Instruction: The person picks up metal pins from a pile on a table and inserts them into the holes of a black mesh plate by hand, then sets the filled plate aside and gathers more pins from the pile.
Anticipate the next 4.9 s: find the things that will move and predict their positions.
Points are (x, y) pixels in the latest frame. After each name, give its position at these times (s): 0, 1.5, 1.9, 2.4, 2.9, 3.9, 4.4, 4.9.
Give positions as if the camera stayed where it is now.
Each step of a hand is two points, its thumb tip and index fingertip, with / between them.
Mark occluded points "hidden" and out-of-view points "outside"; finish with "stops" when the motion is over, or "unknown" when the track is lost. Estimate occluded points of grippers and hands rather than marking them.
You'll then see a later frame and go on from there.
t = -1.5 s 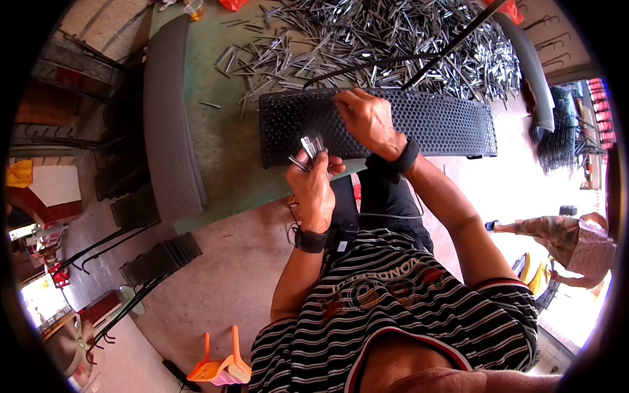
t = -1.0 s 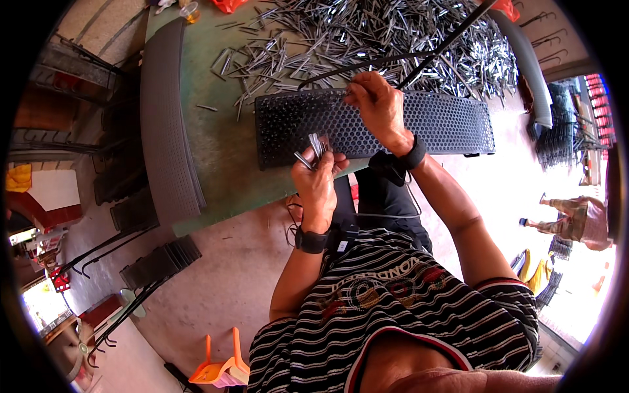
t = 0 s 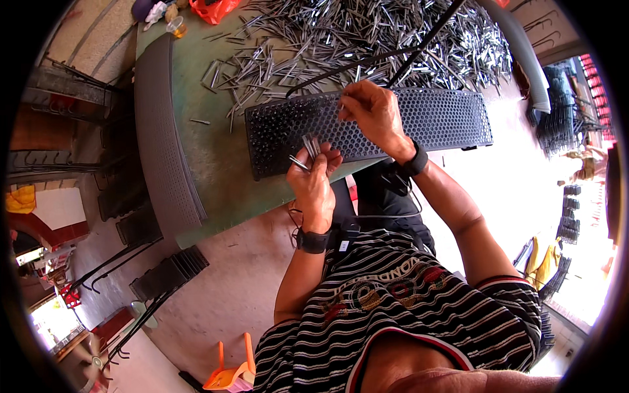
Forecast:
small bunch of metal pins: (310, 150) (312, 146) (318, 147) (310, 147) (322, 152) (318, 149) stops
left hand: (323, 152)/(319, 141) (323, 149)/(321, 143) (330, 148)/(329, 141) (323, 149)/(322, 143) (336, 148)/(340, 141) (326, 149)/(329, 141) stops
right hand: (345, 100)/(345, 96) (343, 93)/(345, 90) (337, 119)/(339, 121) (352, 86)/(352, 80) (335, 137)/(335, 135) (333, 106)/(336, 99) (341, 93)/(344, 88) (333, 119)/(335, 114)

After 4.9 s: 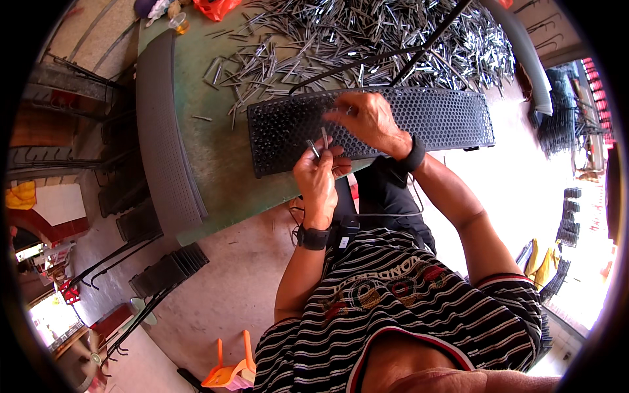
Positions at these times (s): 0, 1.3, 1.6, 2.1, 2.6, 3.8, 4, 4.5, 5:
left hand: (329, 148)/(331, 139) (328, 147)/(329, 139) (326, 147)/(327, 139) (344, 150)/(342, 140) (335, 149)/(333, 139) (303, 15)/(285, 12) (306, 14)/(288, 14) (247, 58)/(249, 17) (237, 94)/(239, 40)
right hand: (334, 117)/(337, 112) (348, 94)/(349, 88) (338, 104)/(340, 100) (359, 100)/(358, 99) (356, 93)/(357, 90) (421, 127)/(422, 108) (423, 130)/(422, 109) stops

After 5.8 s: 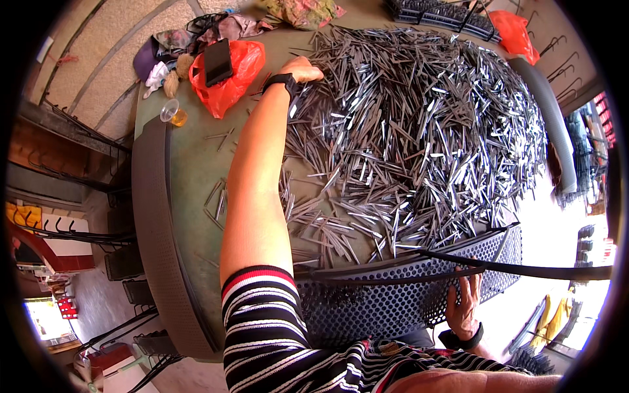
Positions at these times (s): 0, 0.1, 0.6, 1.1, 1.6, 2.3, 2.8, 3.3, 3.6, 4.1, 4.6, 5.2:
large bunch of metal pins: hidden hidden hidden hidden hidden hidden hidden hidden (321, 176) (300, 182) (237, 197) (268, 198)
left hand: (322, 76)/(305, 76) (320, 76)/(303, 75) (313, 116)/(302, 108) (298, 188)/(278, 176) (260, 168)/(250, 171) (331, 220)/(287, 180) (329, 209)/(297, 176) (318, 190)/(308, 179) (315, 186)/(306, 184) (307, 189)/(305, 185) (249, 202)/(246, 191) (281, 211)/(271, 193)

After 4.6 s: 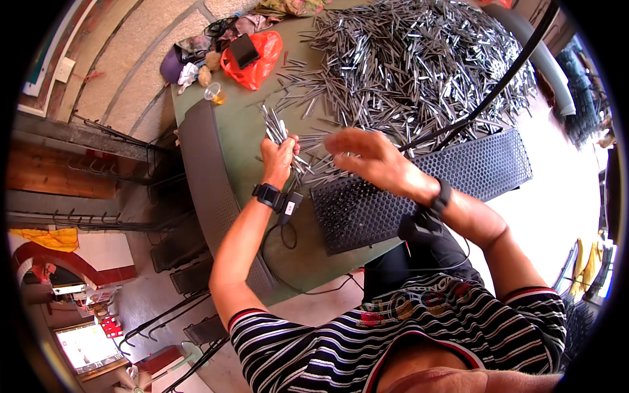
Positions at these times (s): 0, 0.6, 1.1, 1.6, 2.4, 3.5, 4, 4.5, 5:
large bunch of metal pins: (282, 138) (306, 135) (307, 140) (284, 128) (331, 147) (346, 184) (341, 199) (325, 242) (320, 257)
left hand: (292, 139)/(288, 132) (318, 145)/(308, 132) (314, 142)/(303, 130) (290, 116)/(287, 112) (354, 142)/(304, 112) (372, 175)/(365, 163) (344, 179)/(344, 174) (331, 227)/(331, 224) (322, 245)/(321, 246)
right hand: (338, 164)/(329, 143) (307, 155)/(293, 145) (300, 126)/(304, 126) (325, 97)/(332, 87) (347, 135)/(327, 143) (358, 206)/(355, 186) (373, 201)/(362, 185) (432, 201)/(429, 189) (480, 171)/(481, 155)

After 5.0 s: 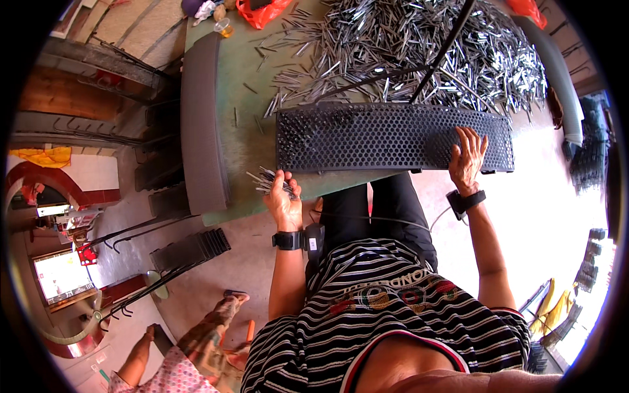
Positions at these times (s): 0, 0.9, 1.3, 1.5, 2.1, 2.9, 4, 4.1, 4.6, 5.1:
black mesh plate: (398, 137) (382, 123) stops
large bunch of metal pins: (274, 183) (317, 181) (295, 191) (295, 191) (296, 171) stops
left hand: (279, 171)/(279, 173) (333, 181)/(333, 172) (308, 189)/(310, 183) (309, 188)/(310, 182) (312, 167)/(310, 161) (308, 166)/(305, 164) stops
right hand: (454, 142)/(458, 127) (334, 138)/(328, 133) (324, 143)/(319, 138) (326, 145)/(322, 138) (341, 150)/(340, 147) (326, 106)/(326, 101) (329, 112)/(325, 108) (328, 113)/(323, 109) (318, 123)/(320, 117) (319, 109)/(321, 100)

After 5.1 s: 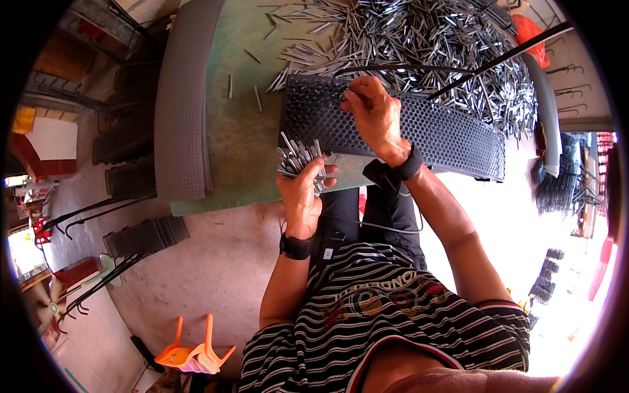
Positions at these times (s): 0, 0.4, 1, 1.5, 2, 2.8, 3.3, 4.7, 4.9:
large bunch of metal pins: (302, 161) (299, 163) (300, 162) (300, 164) (297, 165) (304, 164) (295, 164) (290, 169) (290, 169)
left hand: (320, 159)/(316, 154) (317, 159)/(314, 157) (319, 159)/(315, 156) (320, 161)/(314, 153) (317, 162)/(309, 154) (325, 160)/(317, 151) (316, 162)/(308, 151) (311, 166)/(302, 160) (310, 166)/(301, 160)
right hand: (350, 94)/(354, 85) (338, 102)/(339, 97) (341, 103)/(343, 99) (350, 99)/(354, 90) (340, 100)/(339, 94) (335, 124)/(331, 125) (342, 99)/(342, 96) (325, 114)/(325, 108) (315, 121)/(317, 116)

